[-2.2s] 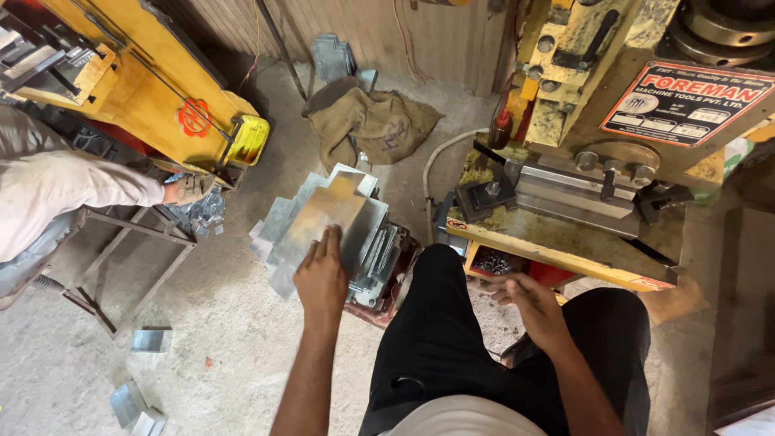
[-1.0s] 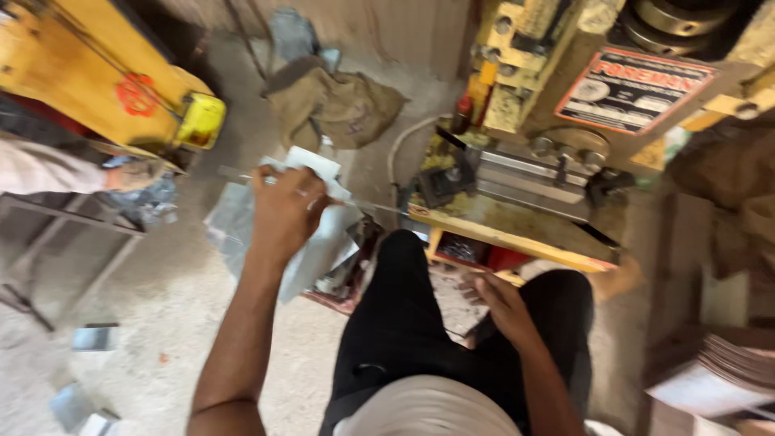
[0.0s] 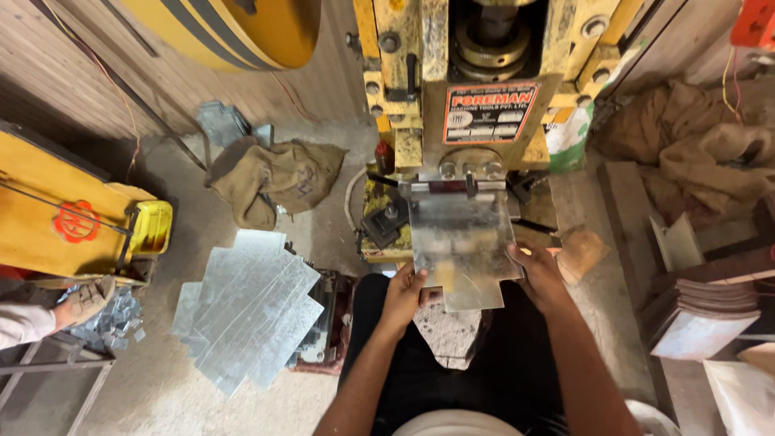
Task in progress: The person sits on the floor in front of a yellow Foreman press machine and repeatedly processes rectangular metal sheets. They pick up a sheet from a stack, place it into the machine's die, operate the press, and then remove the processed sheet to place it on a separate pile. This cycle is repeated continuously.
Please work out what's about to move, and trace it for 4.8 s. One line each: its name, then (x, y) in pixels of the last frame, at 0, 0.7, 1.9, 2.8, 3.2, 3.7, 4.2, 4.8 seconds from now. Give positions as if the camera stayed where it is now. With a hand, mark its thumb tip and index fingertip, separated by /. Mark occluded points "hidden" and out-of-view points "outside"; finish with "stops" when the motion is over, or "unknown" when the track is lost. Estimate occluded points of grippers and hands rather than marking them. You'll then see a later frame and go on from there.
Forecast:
notched galvanized metal sheet: (463, 246) (461, 233) (470, 229) (458, 223) (458, 224) (462, 214) stops
left hand: (426, 270)/(430, 265) (409, 253)/(420, 247) (446, 255)/(433, 239) (412, 253)/(417, 237) (397, 247)/(423, 259) (398, 243)/(424, 264) (428, 250)/(422, 235) (432, 272)/(439, 263)
right hand: (510, 248)/(504, 240) (518, 248)/(511, 231) (496, 309)/(484, 301) (515, 251)/(510, 239) (527, 242)/(508, 246) (517, 207)/(504, 208) (479, 250)/(472, 249) (475, 250)/(469, 254)

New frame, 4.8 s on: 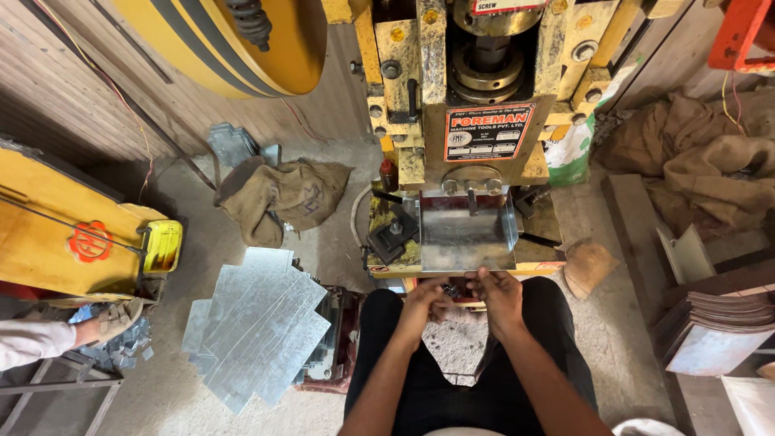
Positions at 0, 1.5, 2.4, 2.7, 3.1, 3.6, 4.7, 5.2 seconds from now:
notched galvanized metal sheet: (467, 235) (471, 222) (468, 220) (470, 218) (474, 267) outside outside hidden
notched galvanized metal sheet: (260, 327) (260, 327) (260, 327) (260, 327) (260, 327) (260, 327) (372, 299) (473, 267)
left hand: (439, 290)/(446, 282) (441, 263)/(417, 239) (431, 244)/(409, 228) (445, 252)/(416, 216) (420, 289)/(436, 304) (313, 355)/(312, 344) (320, 312)/(318, 302) (426, 288)/(431, 299)
right hand: (482, 269)/(476, 272) (480, 263)/(516, 233) (490, 246)/(519, 223) (495, 238)/(511, 212) (520, 267)/(528, 253) (391, 402)/(374, 354) (465, 321)/(456, 295) (522, 294)/(516, 288)

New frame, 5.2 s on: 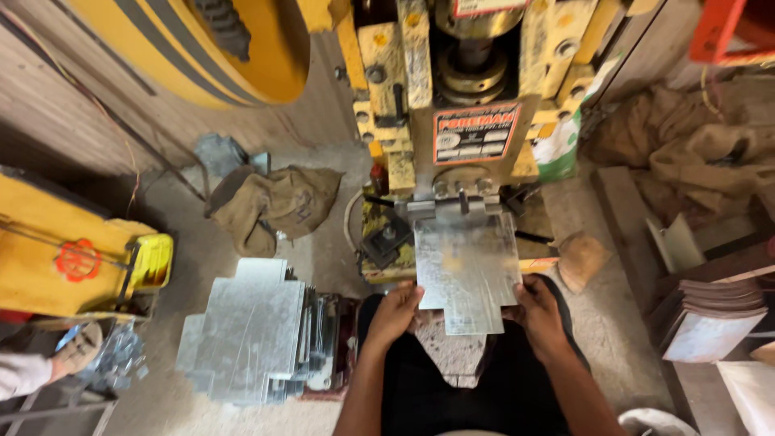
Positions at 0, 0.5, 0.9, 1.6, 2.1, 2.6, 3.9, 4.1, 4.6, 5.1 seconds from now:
notched galvanized metal sheet: (466, 264) (459, 251) (463, 250) (478, 245) (466, 258) (462, 241) (496, 235) (462, 236) (458, 232) (458, 213)
left hand: (422, 288)/(427, 299) (414, 276)/(421, 276) (400, 263)/(424, 271) (435, 281)/(468, 272) (444, 295)/(437, 272) (418, 275)/(425, 272) (435, 261)/(454, 260) (427, 268)/(421, 259) (422, 268)/(424, 265) (461, 276)/(457, 272)
right hand: (516, 287)/(510, 281) (515, 261)/(511, 245) (538, 250)/(514, 243) (481, 294)/(475, 281) (543, 271)/(534, 268) (514, 272)/(509, 258) (520, 251)/(526, 240) (481, 271)/(477, 268) (475, 266)/(467, 270) (483, 266)/(478, 263)

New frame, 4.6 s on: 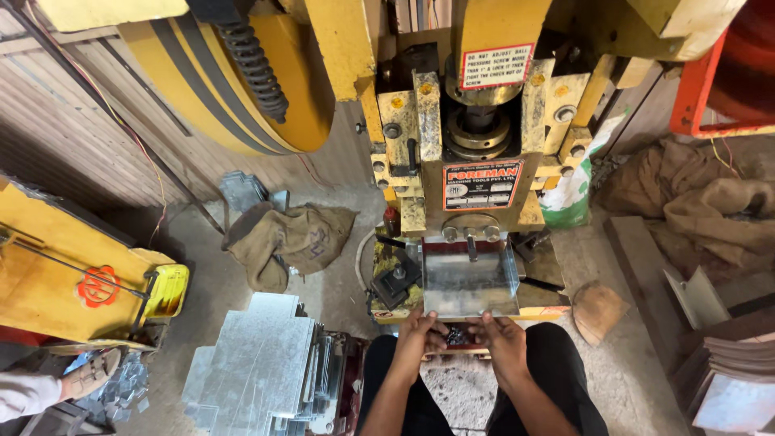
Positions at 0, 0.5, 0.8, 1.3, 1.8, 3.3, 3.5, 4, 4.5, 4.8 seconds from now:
notched galvanized metal sheet: (470, 279) (470, 260) (462, 257) (479, 308) (471, 267) (461, 319) (397, 350) (290, 432) outside outside
notched galvanized metal sheet: (259, 362) (259, 362) (259, 362) (259, 362) (259, 362) (259, 362) (259, 362) (262, 359) (301, 383) (294, 377)
left hand: (432, 313)/(434, 310) (471, 324)/(468, 319) (474, 273)/(478, 295) (419, 300)/(435, 306) (437, 302)/(421, 281) (416, 344)/(424, 350) (380, 356)/(383, 345) (258, 365)/(233, 348) (360, 378)/(296, 348) (347, 368)/(320, 337)
right hand: (485, 314)/(478, 318) (494, 315)/(489, 312) (516, 310)/(491, 317) (525, 297)/(512, 285) (485, 303)/(516, 272) (507, 319)/(516, 299) (438, 373)/(444, 326) (406, 381)/(393, 371) (413, 371)/(399, 370) (418, 372)/(404, 370)

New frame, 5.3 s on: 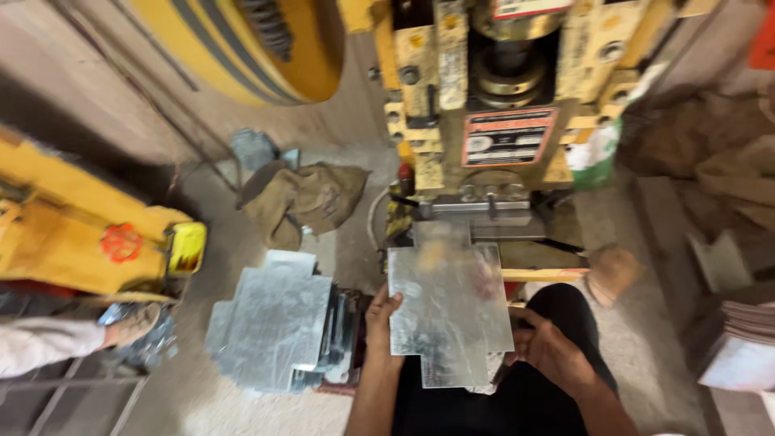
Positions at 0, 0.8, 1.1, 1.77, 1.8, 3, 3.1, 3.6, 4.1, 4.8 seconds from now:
notched galvanized metal sheet: (448, 305) (493, 261) (493, 261) (497, 246) (494, 246) (489, 253) (488, 255) (492, 252) (520, 248) (489, 250)
left hand: (401, 297)/(401, 277) (446, 279)/(450, 272) (438, 272)/(449, 271) (429, 263)/(455, 265) (431, 264)/(457, 268) (441, 286)/(452, 283) (439, 283)/(451, 279) (421, 270)/(452, 273) (461, 280)/(483, 285) (452, 281)/(441, 263)
right hand: (537, 329)/(504, 317) (549, 277)/(546, 262) (564, 268)/(545, 272) (557, 238)/(544, 241) (551, 240)/(542, 241) (543, 279)/(543, 262) (546, 272)/(541, 264) (570, 262)/(550, 270) (568, 261)/(565, 249) (502, 287)/(497, 289)

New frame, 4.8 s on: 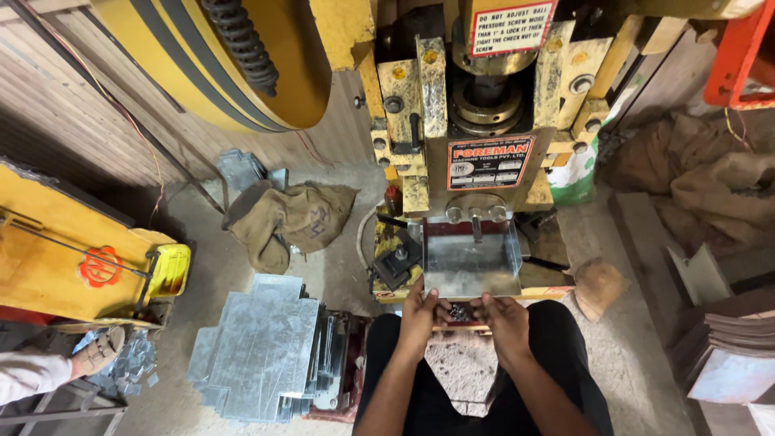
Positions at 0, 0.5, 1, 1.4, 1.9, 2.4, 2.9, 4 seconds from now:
notched galvanized metal sheet: (471, 259) (473, 238) (478, 253) (477, 284) (475, 249) (472, 242) (474, 233) outside
left hand: (436, 291)/(424, 273) (468, 309)/(468, 309) (475, 275)/(481, 289) (408, 276)/(443, 277) (443, 283)/(425, 256) (442, 272)/(425, 244) (442, 266)/(416, 250) (286, 369)/(304, 353)
right hand: (484, 296)/(480, 298) (489, 295)/(483, 297) (534, 287)/(504, 295) (517, 281)/(522, 262) (497, 284)/(522, 255) (499, 271)/(521, 240) (499, 266)/(534, 236) (407, 381)/(397, 346)

